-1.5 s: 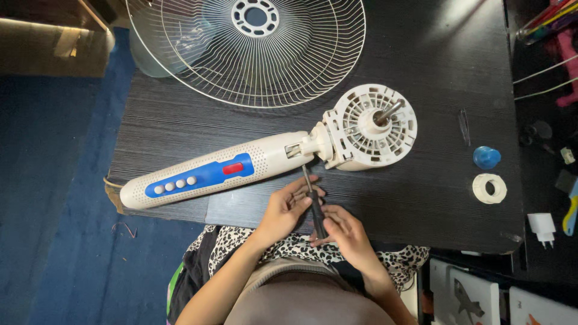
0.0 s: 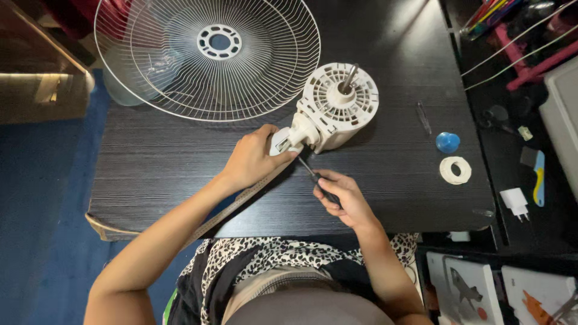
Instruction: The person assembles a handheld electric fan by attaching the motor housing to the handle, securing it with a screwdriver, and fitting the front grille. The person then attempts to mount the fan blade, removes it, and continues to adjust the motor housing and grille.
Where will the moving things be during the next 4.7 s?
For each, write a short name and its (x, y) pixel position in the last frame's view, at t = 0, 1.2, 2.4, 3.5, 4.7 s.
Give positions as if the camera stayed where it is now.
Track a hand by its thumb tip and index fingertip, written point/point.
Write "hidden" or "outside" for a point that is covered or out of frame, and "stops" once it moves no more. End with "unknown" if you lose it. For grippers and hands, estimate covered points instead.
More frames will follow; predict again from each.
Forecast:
right hand: (323, 181)/(312, 174) (318, 172)/(304, 166) (311, 178)/(315, 164) (328, 192)/(328, 186) (317, 186)/(319, 171)

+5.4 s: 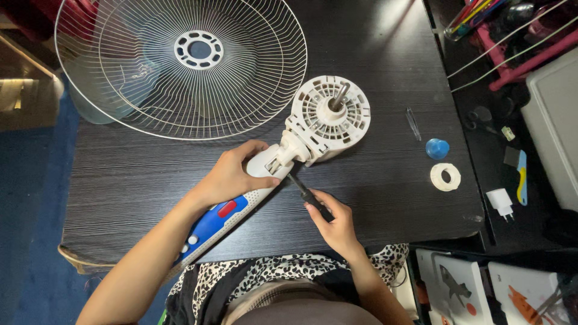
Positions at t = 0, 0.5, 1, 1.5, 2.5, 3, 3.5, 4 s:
black-handled screwdriver: (309, 197) (309, 196) (309, 196) (309, 197) (307, 194) (305, 188) (297, 187) (306, 192)
small metal nut: hidden hidden (253, 145) hidden hidden hidden hidden (422, 133)
left hand: (277, 184)/(270, 150) (276, 183)/(268, 151) (277, 184)/(265, 148) (277, 184)/(269, 154) (409, 193)/(417, 176) (408, 166)/(416, 150) (420, 154)/(423, 129) (431, 207)/(412, 204)

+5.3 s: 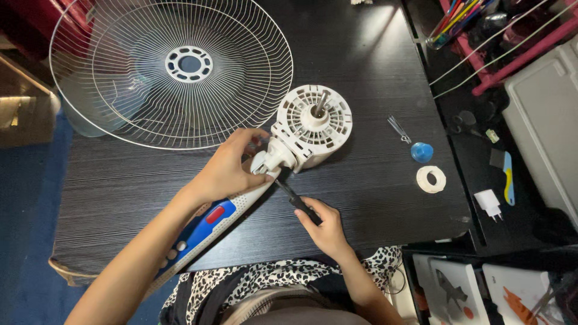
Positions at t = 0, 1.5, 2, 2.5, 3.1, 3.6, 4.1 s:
black-handled screwdriver: (296, 200) (296, 204) (280, 233) (337, 181) (343, 171) stops
metal tweezers: (399, 129) (399, 129) (399, 129) (399, 129) (397, 121) (304, 167) (288, 174)
right hand: (297, 212)/(300, 200) (296, 212)/(299, 193) (281, 233)/(289, 208) (335, 181)/(348, 179) (401, 121)/(408, 116) (315, 176)/(308, 169) (302, 176)/(296, 168)

